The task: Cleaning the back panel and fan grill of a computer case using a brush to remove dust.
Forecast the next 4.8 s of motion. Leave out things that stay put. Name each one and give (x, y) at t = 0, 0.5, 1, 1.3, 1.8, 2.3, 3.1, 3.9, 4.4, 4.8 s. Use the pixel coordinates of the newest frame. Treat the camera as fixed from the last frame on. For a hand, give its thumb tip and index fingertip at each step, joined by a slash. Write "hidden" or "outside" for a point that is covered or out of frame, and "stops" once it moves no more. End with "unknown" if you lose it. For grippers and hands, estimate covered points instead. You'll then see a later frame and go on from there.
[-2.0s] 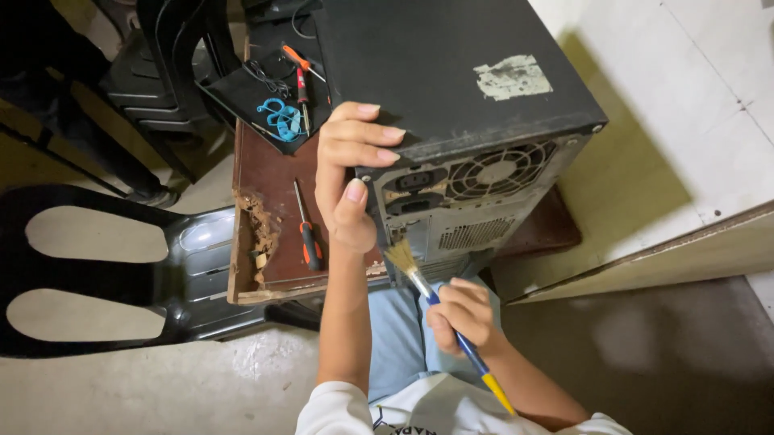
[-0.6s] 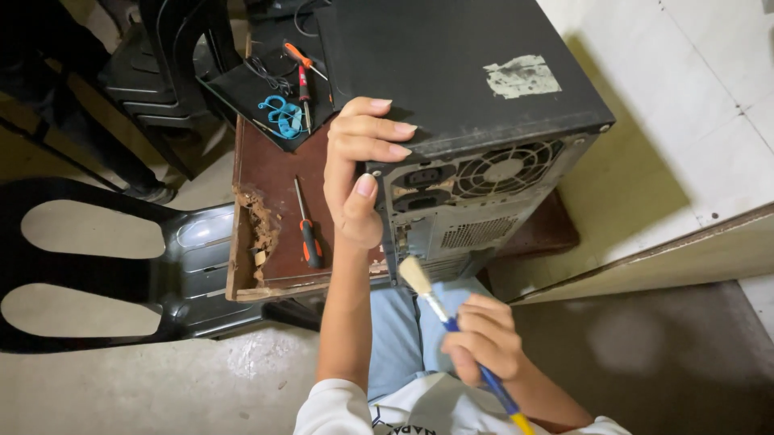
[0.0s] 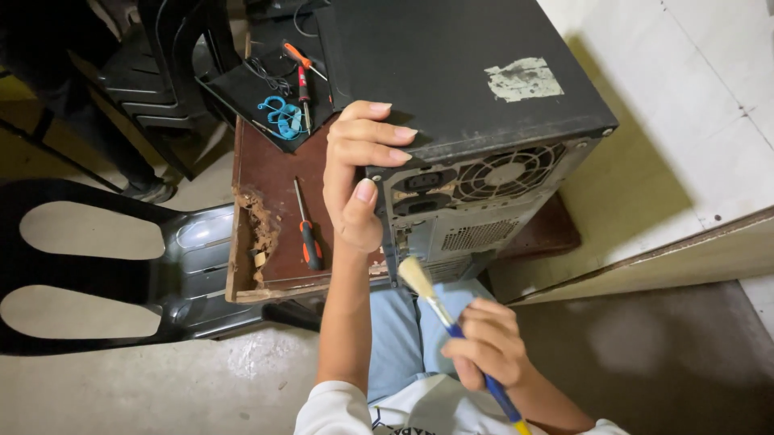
paintbrush with blue and yellow handle: (468, 350) (447, 332) (459, 344) (463, 350) (451, 341) (464, 351) (463, 347) (451, 324) (453, 342) (448, 336)
right hand: (452, 339)/(452, 349) (434, 321)/(447, 333) (443, 335)/(440, 339) (448, 342)/(444, 346) (434, 321)/(448, 337) (450, 345)/(444, 346) (447, 342)/(439, 340) (436, 316)/(442, 331) (439, 332)/(441, 338) (436, 325)/(445, 336)

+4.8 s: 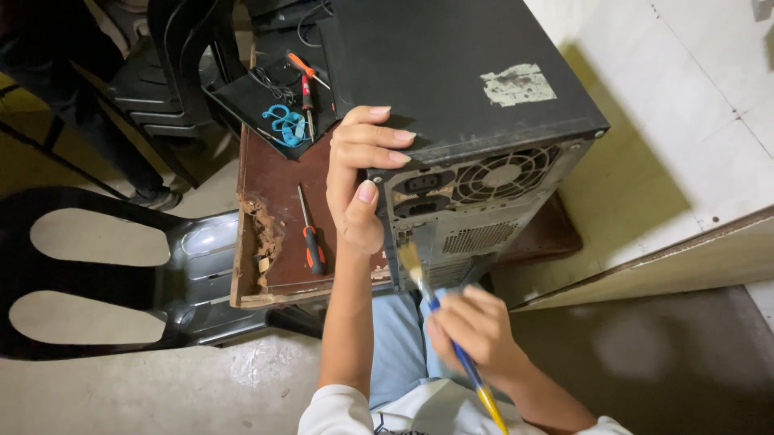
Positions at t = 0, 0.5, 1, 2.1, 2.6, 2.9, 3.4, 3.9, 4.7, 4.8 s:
paintbrush with blue and yellow handle: (450, 335) (454, 326) (457, 350) (446, 329) (450, 336) (453, 340) (442, 329) (457, 346) (435, 338) (442, 352)
right hand: (438, 323)/(447, 334) (444, 320)/(448, 336) (441, 330)/(463, 354) (431, 330)/(435, 328) (432, 332)/(435, 331) (442, 329)/(445, 335) (430, 314)/(445, 330) (444, 325)/(454, 345) (429, 319)/(443, 341) (428, 329)/(445, 351)

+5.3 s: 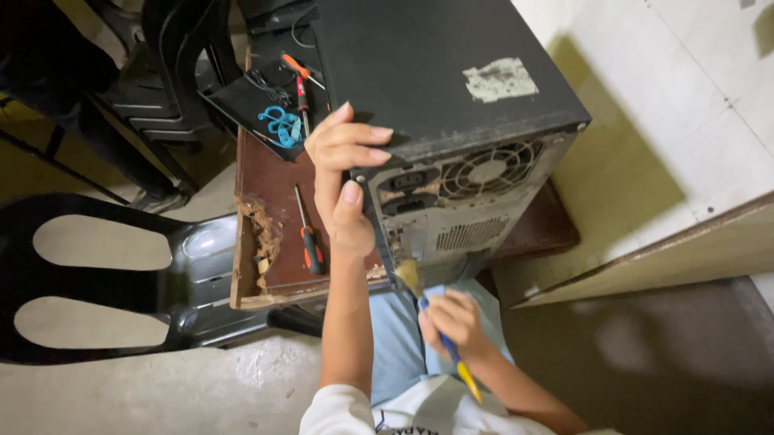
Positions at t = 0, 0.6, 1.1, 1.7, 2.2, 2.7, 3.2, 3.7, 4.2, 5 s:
paintbrush with blue and yellow handle: (438, 327) (441, 320) (452, 340) (452, 327) (444, 320) (446, 345) (432, 327) (453, 340) (437, 326) (431, 347)
right hand: (425, 315)/(436, 325) (429, 309)/(452, 330) (441, 317)/(447, 332) (432, 319)/(437, 323) (435, 306)/(454, 329) (431, 324)/(444, 340) (423, 327)/(432, 326) (442, 334)/(439, 335) (432, 314)/(441, 330) (414, 335)/(419, 337)

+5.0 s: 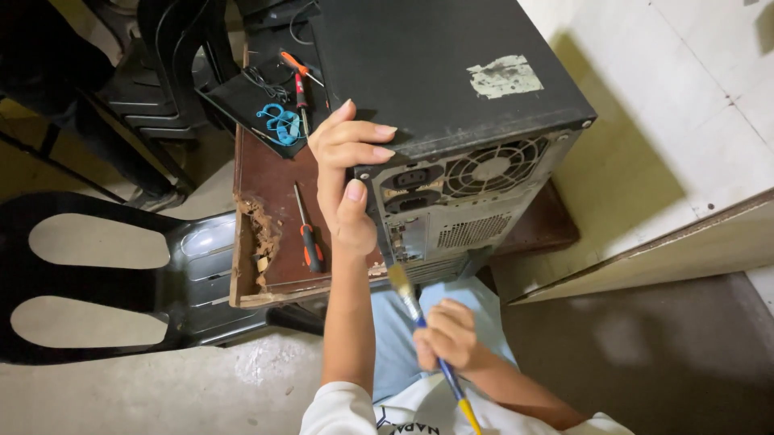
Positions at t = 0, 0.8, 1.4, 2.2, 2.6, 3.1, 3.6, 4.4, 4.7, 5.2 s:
paintbrush with blue and yellow handle: (433, 346) (511, 307) (475, 319) (519, 308) (466, 324) (571, 305) (523, 309) (499, 316) (487, 316) (469, 322)
right hand: (415, 334)/(420, 336) (497, 318)/(493, 301) (464, 325)/(455, 313) (514, 319)/(494, 304) (454, 326)/(445, 324) (581, 295)/(541, 302) (525, 310)/(498, 313) (500, 311)/(483, 318) (482, 313)/(465, 316) (462, 314)/(452, 324)

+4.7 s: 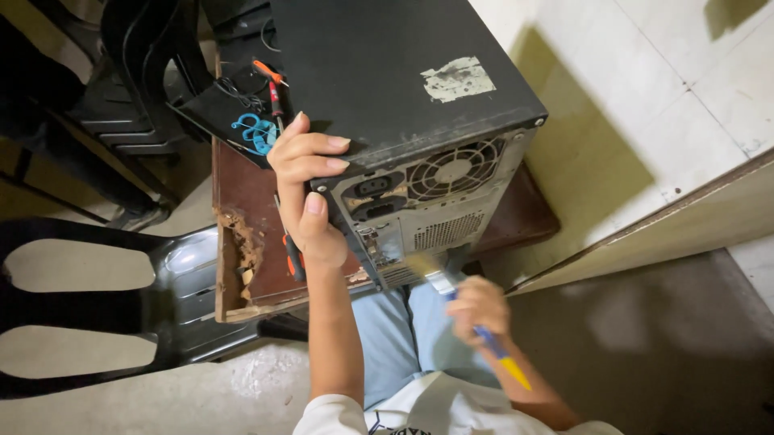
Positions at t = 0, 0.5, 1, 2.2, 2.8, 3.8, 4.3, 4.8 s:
paintbrush with blue and yellow handle: (469, 315) (451, 323) (546, 298) (532, 284) (514, 299) (517, 310) (485, 314) (408, 335)
right hand: (464, 313)/(448, 317) (443, 316)/(436, 325) (530, 269)/(518, 300) (534, 257)/(515, 288) (518, 298)/(498, 304) (518, 293)/(496, 310) (477, 301)/(468, 309) (395, 336)/(395, 336)

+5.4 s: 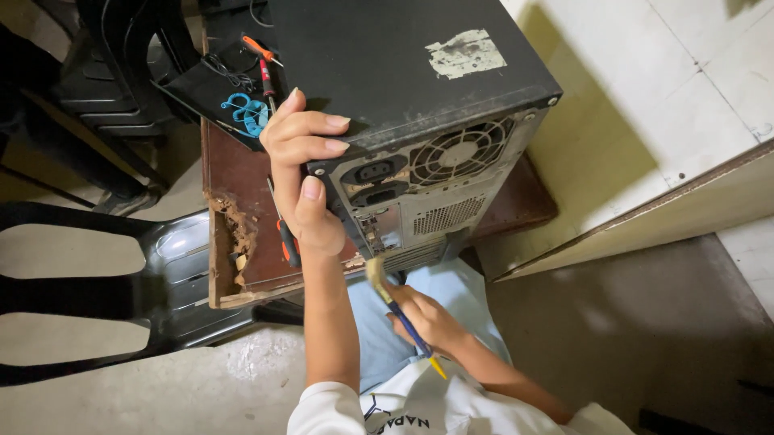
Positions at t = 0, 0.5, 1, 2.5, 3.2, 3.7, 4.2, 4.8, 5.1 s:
paintbrush with blue and yellow handle: (404, 319) (433, 311) (454, 310) (404, 324) (400, 324) (406, 320) (403, 323) (397, 319) (408, 319)
right hand: (397, 311)/(394, 298) (429, 304)/(424, 280) (442, 303)/(444, 284) (398, 304)/(404, 321) (394, 322)/(394, 315) (407, 296)/(407, 327) (397, 310)/(404, 323) (390, 303)/(402, 321) (399, 311)/(402, 314)

